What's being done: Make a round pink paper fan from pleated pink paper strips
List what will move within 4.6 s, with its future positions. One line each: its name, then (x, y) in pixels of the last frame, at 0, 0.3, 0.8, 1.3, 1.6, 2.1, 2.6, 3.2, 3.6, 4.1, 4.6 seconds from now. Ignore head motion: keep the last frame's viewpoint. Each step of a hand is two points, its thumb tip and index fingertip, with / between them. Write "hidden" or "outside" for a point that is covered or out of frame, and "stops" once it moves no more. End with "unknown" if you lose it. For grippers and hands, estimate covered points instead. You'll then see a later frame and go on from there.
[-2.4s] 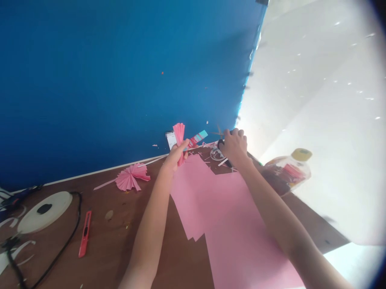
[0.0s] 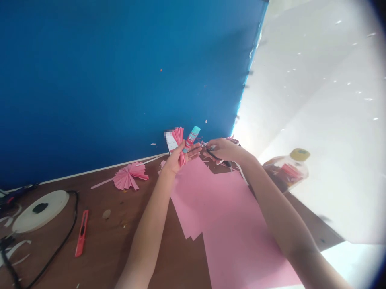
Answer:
pleated pink paper bundle: (180, 145) (181, 145) (176, 142) (174, 143) (176, 144) (183, 147) (184, 148) (186, 150) (187, 154) (185, 155) (183, 155)
black-handled scissors: (209, 149) (211, 145) (216, 151) (214, 154) (212, 156) (211, 158) (210, 158) (205, 161) (203, 162) stops
teal spool of pink thread: (192, 138) (195, 140) (190, 139) (188, 139) (191, 140) (199, 147) (201, 148) (201, 151) (202, 152) (199, 151) (198, 150)
left hand: (184, 140)/(194, 140) (187, 142)/(193, 146) (182, 140)/(186, 146) (181, 140)/(187, 142) (183, 141)/(186, 144) (189, 147)/(189, 149) (191, 149)/(190, 152) (194, 150)/(192, 153) (194, 153)/(194, 157) (191, 153)/(190, 158) (190, 153)/(190, 158)
right hand: (205, 153)/(205, 152) (208, 149)/(208, 146) (213, 156)/(213, 153) unknown

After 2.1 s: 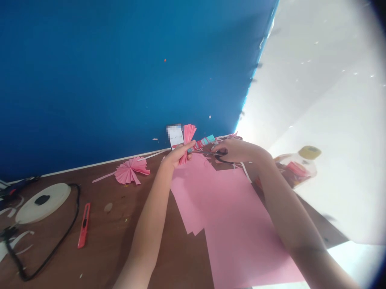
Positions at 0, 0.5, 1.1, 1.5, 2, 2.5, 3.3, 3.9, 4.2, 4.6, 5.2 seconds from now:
pleated pink paper bundle: (187, 142) (188, 143) (189, 146) (190, 150) (188, 151) (186, 151) (187, 148) (185, 143) (187, 145) (186, 148) (181, 139)
black-handled scissors: (216, 154) (215, 154) (209, 157) (206, 158) (206, 157) (204, 157) (215, 154) (225, 160) (225, 164) (225, 164) hidden
left hand: (193, 143)/(193, 145) (195, 145)/(194, 148) (198, 146)/(196, 149) (198, 149)/(197, 153) (194, 149)/(193, 154) (193, 149)/(193, 154) (193, 148)/(195, 151) (193, 143)/(193, 147) (195, 146)/(196, 147) (194, 147)/(195, 149) (191, 140)/(190, 145)
right hand: (220, 158)/(217, 160) (222, 157)/(223, 160) (212, 162)/(217, 163) (209, 161)/(212, 160) (208, 158)/(210, 155) (206, 158)/(207, 157) (216, 155)/(217, 149) (227, 153)/(224, 150) (220, 146)/(219, 147) (211, 145)/(214, 146) (207, 152)/(204, 144)

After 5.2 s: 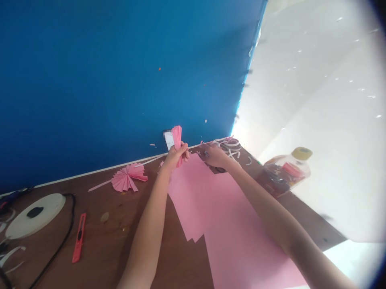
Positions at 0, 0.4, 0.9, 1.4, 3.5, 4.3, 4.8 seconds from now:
pleated pink paper bundle: (178, 144) (165, 145) (194, 161) (195, 164) (192, 149) (188, 147) (191, 152)
left hand: (187, 145)/(186, 149) (175, 141)/(174, 145) (198, 158)/(199, 157) (201, 166)/(201, 169) (192, 146)/(198, 151) (189, 149)/(190, 153) (192, 154)/(195, 158)
right hand: (204, 156)/(201, 148) (196, 151)/(197, 157) (193, 145)/(189, 150) (189, 152)/(186, 153) (196, 148)/(192, 149) (198, 147)/(195, 147) (196, 147)/(199, 154)

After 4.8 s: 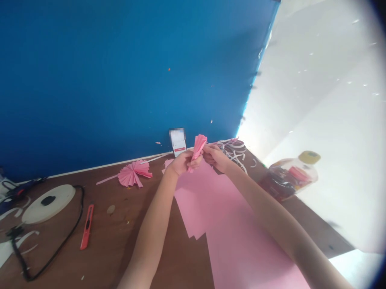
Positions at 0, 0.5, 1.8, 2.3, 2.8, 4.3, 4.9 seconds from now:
pleated pink paper bundle: (197, 151) (195, 153) (193, 144) (187, 142) (185, 142) (194, 144) (189, 142)
left hand: (197, 152)/(201, 157) (197, 153)/(200, 156) (196, 145)/(200, 147) (190, 141)/(194, 144) (188, 142)/(191, 145) (195, 146)/(199, 149) (190, 141)/(195, 144)
right hand: (202, 146)/(204, 154) (201, 146)/(204, 152) (209, 140)/(211, 147) (208, 141)/(211, 148) unknown

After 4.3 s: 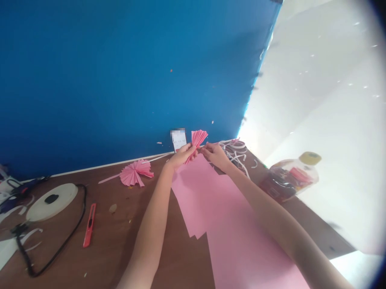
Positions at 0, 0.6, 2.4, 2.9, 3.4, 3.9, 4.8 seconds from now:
pleated pink paper bundle: (195, 144) (190, 142) (191, 137) (192, 138) (194, 139) (191, 142) (195, 149)
left hand: (196, 145)/(200, 149) (191, 141)/(196, 144) (192, 138)/(196, 142) (192, 138)/(196, 143) (193, 141)/(197, 146) (192, 139)/(198, 142) (197, 148)/(201, 152)

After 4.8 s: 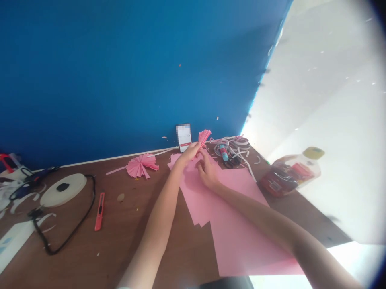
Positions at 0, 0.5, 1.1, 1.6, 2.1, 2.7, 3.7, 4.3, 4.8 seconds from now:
pleated pink paper bundle: (201, 143) (200, 144) (199, 145) (194, 147) (194, 145) (192, 143) (191, 139) (196, 140) (194, 141)
left hand: (203, 142)/(206, 147) (202, 149)/(204, 149) (202, 146)/(204, 151) (197, 147)/(202, 150) (196, 146)/(201, 152) (192, 146)/(196, 150) (192, 141)/(197, 144) (198, 142)/(202, 145) (196, 142)/(201, 144)
right hand: (201, 165)/(200, 150) (201, 164)/(198, 155) (203, 167)/(196, 160) (210, 159)/(204, 151) (214, 150)/(208, 144) (221, 145)/(216, 141) unknown

